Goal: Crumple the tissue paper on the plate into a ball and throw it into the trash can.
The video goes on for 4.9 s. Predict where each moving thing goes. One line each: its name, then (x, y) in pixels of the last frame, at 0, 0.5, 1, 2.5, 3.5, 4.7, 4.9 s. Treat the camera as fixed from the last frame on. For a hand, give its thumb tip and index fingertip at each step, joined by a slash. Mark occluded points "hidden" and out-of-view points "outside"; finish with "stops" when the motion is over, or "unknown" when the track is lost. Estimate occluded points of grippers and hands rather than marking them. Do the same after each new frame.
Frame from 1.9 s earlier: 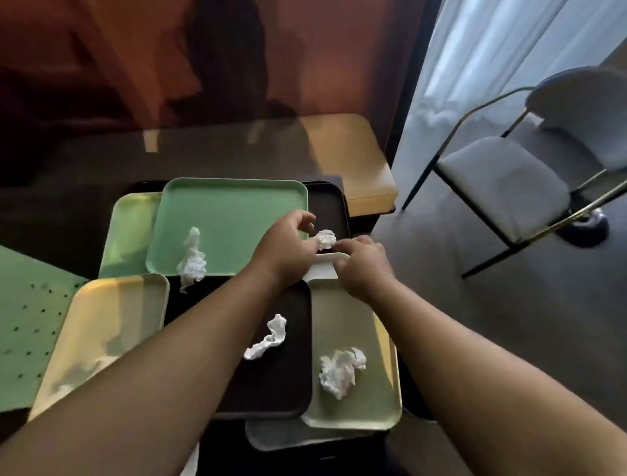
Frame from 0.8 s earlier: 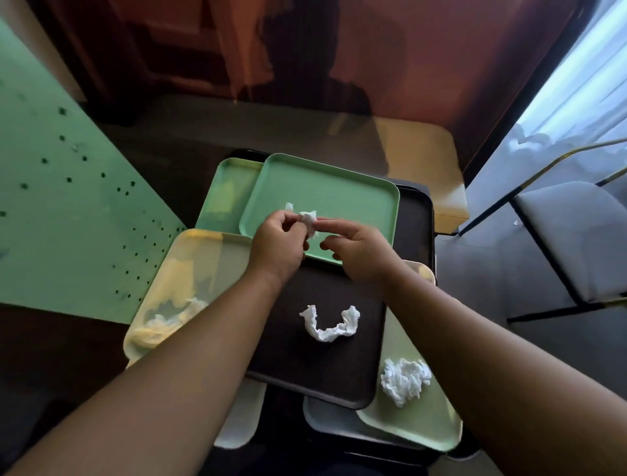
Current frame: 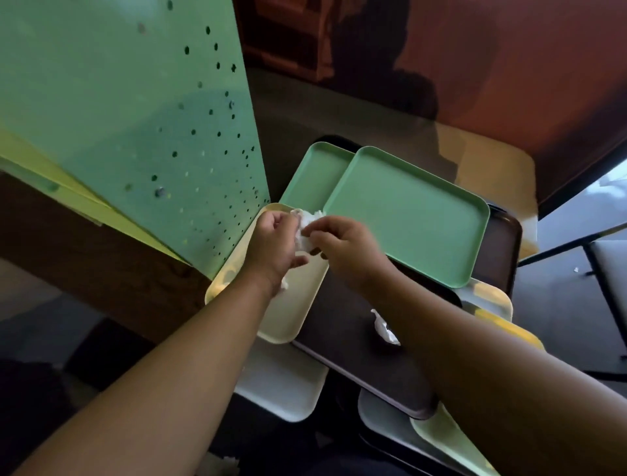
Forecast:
small crumpled white tissue: (298, 220) (304, 244) (310, 270) (448, 316) (490, 370) (608, 437) outside
long crumpled white tissue: (282, 285) (263, 283) (301, 285) hidden hidden hidden hidden
curved white tissue strip: (386, 331) hidden hidden (428, 330) hidden hidden hidden
large crumpled white tissue: (459, 403) (459, 403) (459, 403) (459, 403) (450, 392) hidden hidden
left hand: (296, 216)/(300, 219) (235, 243)/(245, 237) (309, 251)/(300, 273) (451, 319)/(440, 318) (519, 380)/(491, 371) (622, 423)/(620, 449) outside
right hand: (314, 237)/(301, 237) (261, 286)/(253, 270) (329, 274)/(321, 261) (474, 354)/(469, 336) (484, 385)/(481, 368) (625, 455)/(607, 410) outside

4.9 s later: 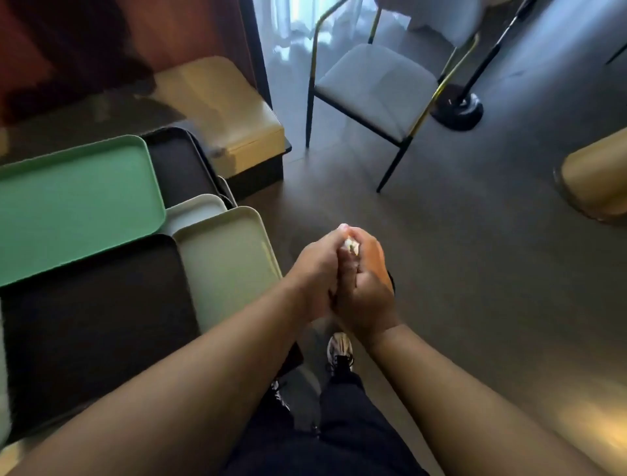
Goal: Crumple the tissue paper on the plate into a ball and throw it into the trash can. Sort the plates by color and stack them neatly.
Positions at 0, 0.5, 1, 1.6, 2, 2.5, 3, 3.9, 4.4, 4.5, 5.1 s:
small crumpled white tissue: (351, 246) (426, 247) (415, 268) hidden hidden hidden hidden hidden hidden hidden hidden
small beige tray: (227, 270) (227, 270) (227, 270) (227, 270) (227, 270) (241, 281) (231, 225) outside outside outside (34, 373)
left hand: (347, 232)/(363, 250) (413, 235)/(437, 263) (402, 271)/(399, 270) (375, 242)/(369, 238) (315, 209)/(310, 195) (243, 264)/(244, 250) (177, 222)/(147, 205) outside outside outside outside
right hand: (344, 246)/(341, 232) (421, 237)/(414, 258) (414, 250)/(412, 263) (391, 230)/(382, 238) (331, 191)/(326, 196) (268, 261)/(276, 265) (276, 193)/(276, 208) outside/(28, 354) outside/(9, 378) outside/(4, 377) (48, 318)/(56, 305)

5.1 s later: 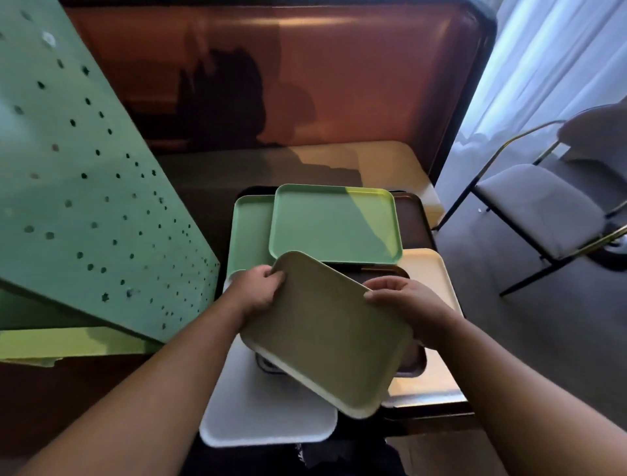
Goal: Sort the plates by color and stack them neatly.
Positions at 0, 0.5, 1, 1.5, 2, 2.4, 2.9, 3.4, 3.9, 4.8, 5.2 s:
small beige tray: (325, 332) (350, 312) (348, 309) (348, 297) (339, 214) (343, 214) (343, 208) (368, 194) (409, 214) (432, 276) (438, 301)
dark brown tray: (392, 314) (392, 314) (392, 314) (347, 347) (336, 246) (336, 247) (339, 243) (365, 232) (419, 120) (429, 202) (429, 230)
white tray: (431, 353) (431, 353) (431, 353) (431, 353) (431, 353) (431, 353) (431, 353) (431, 353) (431, 353) (431, 353) (468, 359)
left hand: (284, 269)/(284, 279) (307, 306)/(304, 303) (298, 302)/(270, 279) (290, 288)/(254, 275) (291, 212)/(282, 212) (290, 214)/(278, 205) (287, 211)/(286, 213) (346, 209)/(342, 212) (380, 220)/(374, 204) (366, 331)/(352, 333) (358, 332)/(354, 328)
right hand: (366, 299)/(361, 292) (405, 302)/(398, 311) (409, 317)/(414, 298) (410, 295)/(412, 284) (391, 215)/(393, 204) (387, 221)/(392, 209) (387, 216)/(385, 214) (405, 207)/(410, 204) (487, 177)/(459, 201) (468, 272)/(465, 271) (470, 294)/(469, 293)

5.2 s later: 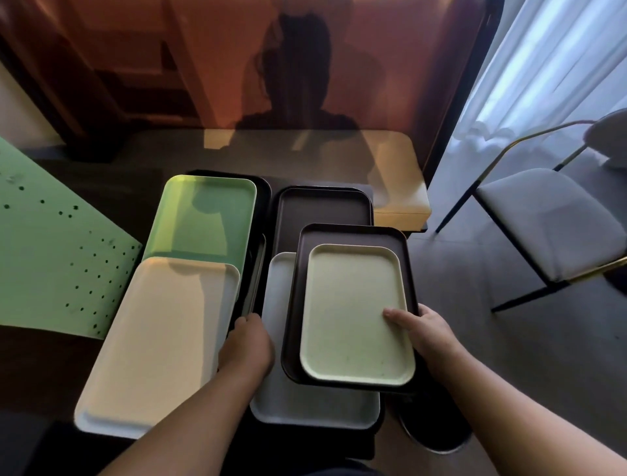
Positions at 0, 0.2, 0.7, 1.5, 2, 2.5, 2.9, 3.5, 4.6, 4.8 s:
small beige tray: (356, 314) (356, 319) (334, 301) (313, 282) (294, 272) (297, 260) (302, 261) (263, 269) (233, 296) (235, 309)
dark brown tray: (353, 237) (353, 238) (322, 205) (302, 198) (284, 183) (286, 173) (292, 165) (251, 165) (181, 277) (183, 290)
dark brown tray: (321, 211) (321, 211) (321, 211) (321, 211) (321, 211) (357, 214) (363, 188) hidden hidden hidden
white tray: (304, 391) (289, 387) (251, 368) (375, 252) hidden hidden hidden hidden hidden hidden
left hand: (256, 335)/(257, 330) (253, 326)/(250, 324) (253, 285)/(258, 285) (280, 288)/(267, 274) (253, 277)/(249, 266) (258, 263)/(253, 254) (258, 263)/(248, 245) (215, 267)/(212, 248) (122, 355)/(123, 334) (123, 359)/(112, 331)
right hand: (382, 312)/(387, 310) (384, 317)/(388, 315) (369, 295)/(367, 284) (346, 263)/(353, 275) (362, 271)/(379, 272) (360, 250)/(351, 259) (368, 249)/(352, 251) (339, 234)/(307, 258) (247, 308)/(257, 311) (252, 321)/(257, 324)

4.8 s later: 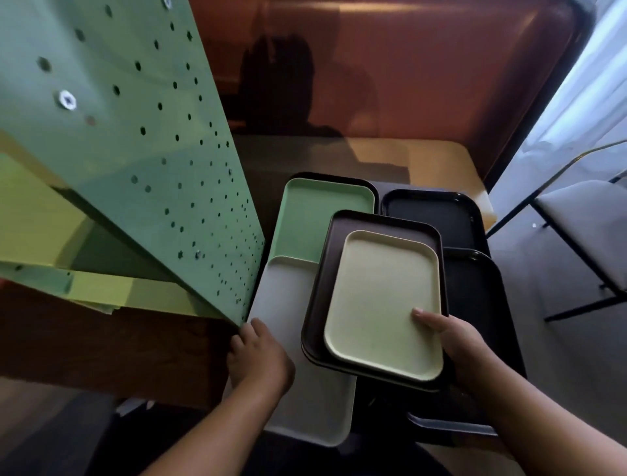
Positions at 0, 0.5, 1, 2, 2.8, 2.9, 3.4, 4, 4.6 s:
small beige tray: (385, 304) (370, 311) (370, 312) (390, 267) (400, 252) (401, 254) (409, 265) (425, 262) (404, 266)
dark brown tray: (328, 285) (312, 293) (310, 294) (322, 248) (329, 230) (332, 230) (340, 241) (357, 240) (336, 245)
green tray: (312, 218) (312, 218) (312, 218) (312, 218) (312, 218) (312, 218) (312, 218) (312, 218) (302, 233)
white tray: (296, 358) (296, 358) (290, 364) (313, 181) hidden hidden hidden hidden hidden
left hand: (274, 350)/(257, 323) (244, 359)/(239, 342) (248, 341)/(248, 346) (297, 233)/(324, 250) (332, 239)/(341, 230) (327, 237)/(344, 238) (301, 226)/(315, 245) (269, 285)/(261, 277) (271, 252)/(274, 257)
right hand: (410, 315)/(408, 319) (395, 323)/(393, 327) (397, 322)/(394, 325) (424, 271)/(412, 274) (435, 263)/(422, 264) (432, 265)/(422, 268) (443, 275)/(422, 272) (455, 271)/(434, 269) (435, 275)/(415, 276)

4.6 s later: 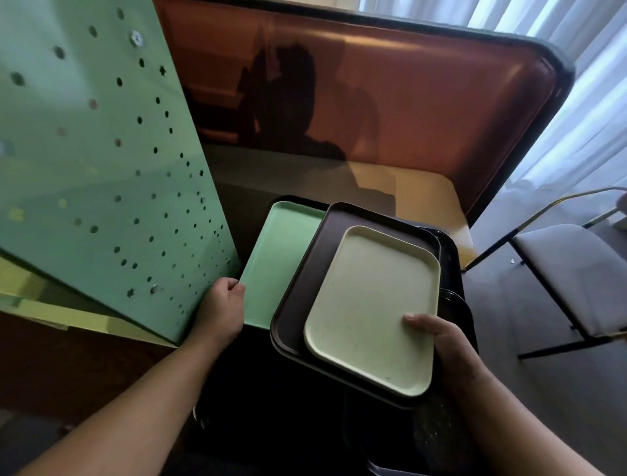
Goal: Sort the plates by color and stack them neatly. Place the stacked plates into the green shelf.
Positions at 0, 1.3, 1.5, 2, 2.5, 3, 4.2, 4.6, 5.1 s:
small beige tray: (374, 308) (439, 334) (455, 333) (459, 339) (448, 341) (453, 339) hidden hidden outside
small beige tray: hidden hidden hidden (465, 310) (449, 322) (457, 317) outside hidden outside
dark brown tray: (309, 280) (379, 273) (467, 228) (459, 293) (458, 312) (458, 303) outside hidden outside
green tray: hidden hidden hidden (463, 272) (460, 295) (461, 288) outside outside outside
green tray: (279, 260) (503, 211) (542, 203) (524, 250) (535, 272) (539, 272) outside outside outside
dark brown tray: hidden hidden hidden (467, 260) (464, 282) (463, 274) outside outside outside
white tray: hidden hidden hidden (463, 266) (463, 289) (462, 281) outside outside outside
white tray: hidden hidden hidden (468, 255) (465, 276) (464, 267) outside outside outside
left hand: (242, 281)/(246, 285) (386, 325)/(383, 304) (404, 334)/(398, 286) (417, 332)/(401, 300) (401, 332)/(400, 297) (418, 330)/(402, 283) unknown
right hand: (404, 322)/(386, 318) (480, 352)/(481, 321) (490, 361)/(505, 319) (483, 357)/(513, 331) (480, 357)/(499, 328) (477, 357)/(491, 328) unknown

